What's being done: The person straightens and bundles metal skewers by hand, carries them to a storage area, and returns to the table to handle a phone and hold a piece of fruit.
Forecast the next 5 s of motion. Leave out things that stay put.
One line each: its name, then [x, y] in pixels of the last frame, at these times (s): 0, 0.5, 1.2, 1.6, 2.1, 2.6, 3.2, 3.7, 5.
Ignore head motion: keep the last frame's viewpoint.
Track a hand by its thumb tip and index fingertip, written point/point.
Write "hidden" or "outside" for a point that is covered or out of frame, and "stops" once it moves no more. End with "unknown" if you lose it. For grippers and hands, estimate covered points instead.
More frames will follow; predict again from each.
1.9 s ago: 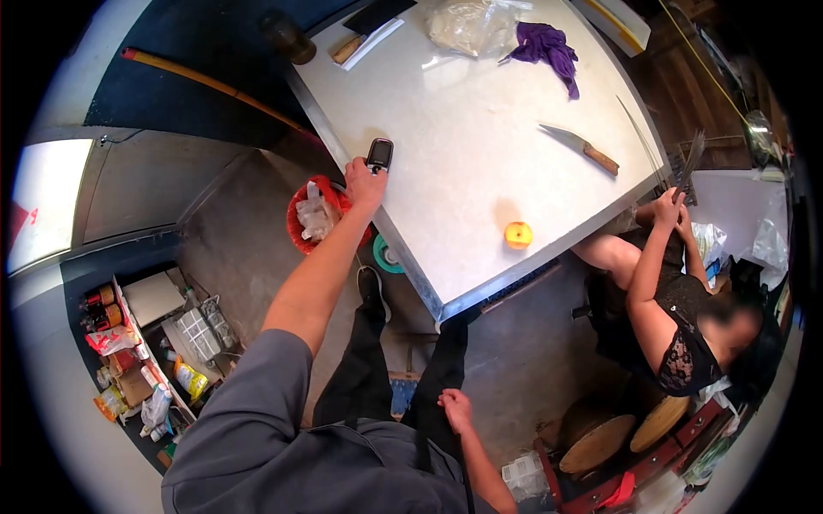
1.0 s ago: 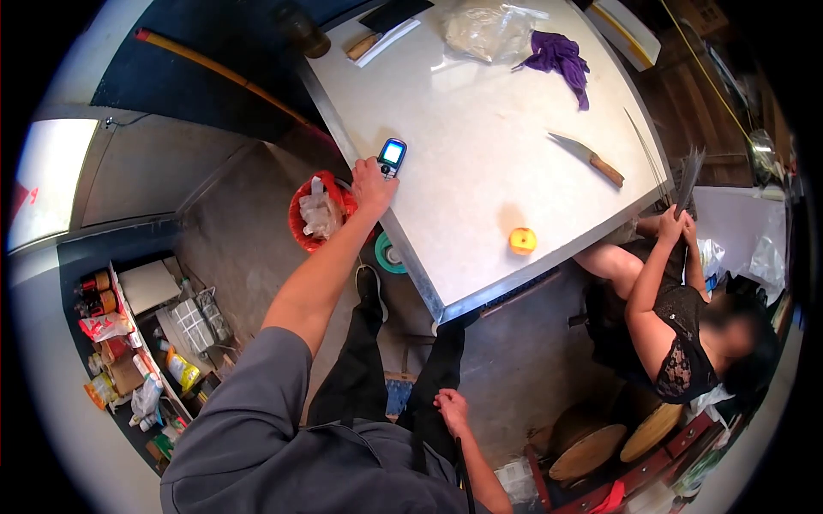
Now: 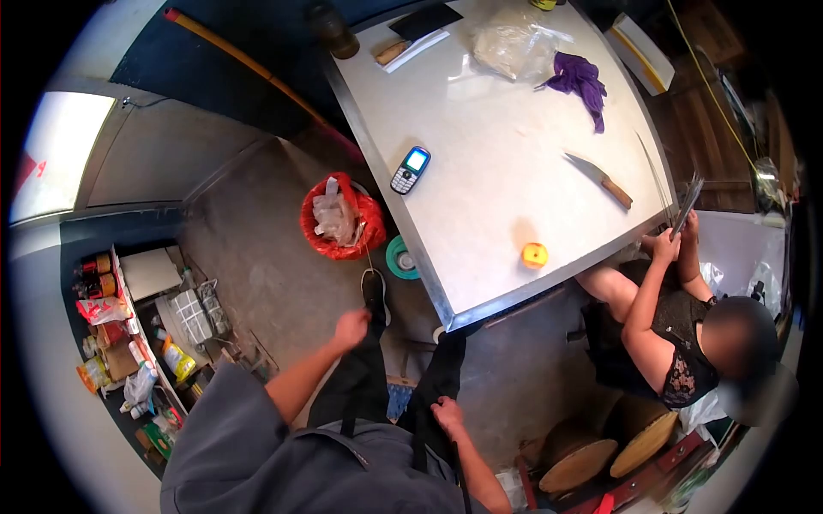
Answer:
peeled yellow-orange fruit: [534, 256] [534, 256] [534, 256] [534, 256] [534, 256] [534, 256] [534, 256] [534, 256] [425, 456]
left hand: [363, 320]/[368, 317] [359, 366]/[351, 348] [339, 348]/[348, 339] [340, 336]/[350, 329] [358, 350]/[366, 337] [355, 368]/[348, 344] [388, 351]/[382, 347] [527, 281]/[525, 243] [406, 459]/[442, 455]
right hand: [432, 404]/[438, 398] [438, 394]/[458, 378] [470, 365]/[482, 355] [484, 356]/[495, 343] [479, 359]/[497, 345] [485, 376]/[501, 369] [420, 370]/[419, 367] [418, 361]/[419, 356] [417, 355]/[416, 348]

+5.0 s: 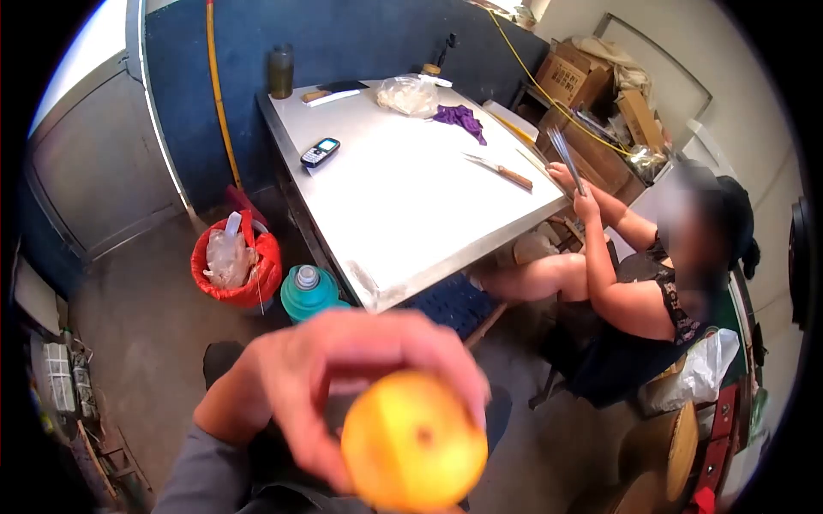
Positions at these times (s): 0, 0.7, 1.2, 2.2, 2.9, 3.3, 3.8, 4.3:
peeled yellow-orange fruit: [414, 442] [404, 424] [396, 406] [264, 183] [258, 181] [256, 182] stops
left hand: [346, 495]/[476, 392] outside [331, 477]/[446, 318] [220, 201]/[257, 164] [212, 195]/[251, 162] unknown
right hand: [335, 430]/[332, 419] [334, 439]/[330, 431] [335, 444]/[332, 436] [337, 447]/[339, 438] stops

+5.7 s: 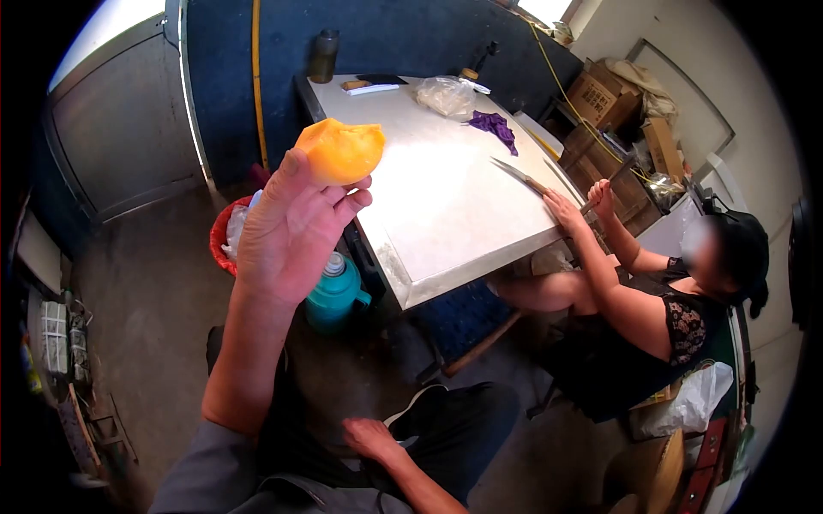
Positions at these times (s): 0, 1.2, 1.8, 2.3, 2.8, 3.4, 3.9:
peeled yellow-orange fruit: [339, 152] [394, 195] [425, 253] [439, 292] [450, 277] [451, 276] [461, 286]
left hand: [284, 150]/[338, 134] [323, 163]/[413, 177] [341, 195]/[459, 223] [362, 262]/[479, 257] [426, 339]/[452, 218] [402, 294]/[464, 232] [402, 263]/[488, 260]

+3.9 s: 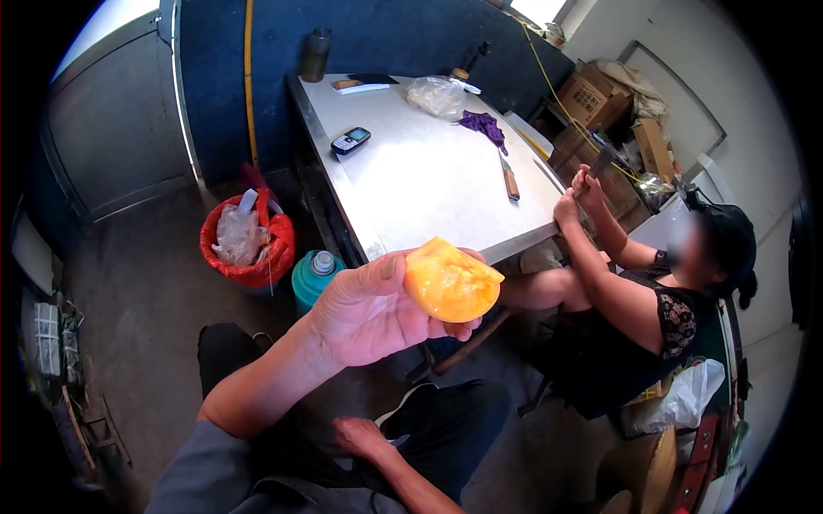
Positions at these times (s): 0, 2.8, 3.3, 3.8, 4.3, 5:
peeled yellow-orange fruit: [451, 281] [388, 319] [411, 220] [431, 243] [408, 224] [414, 236]
left hand: [393, 258]/[477, 257] [279, 286]/[465, 275] [347, 218]/[426, 188] [435, 300]/[421, 189] [371, 237]/[419, 183] [353, 251]/[428, 196]

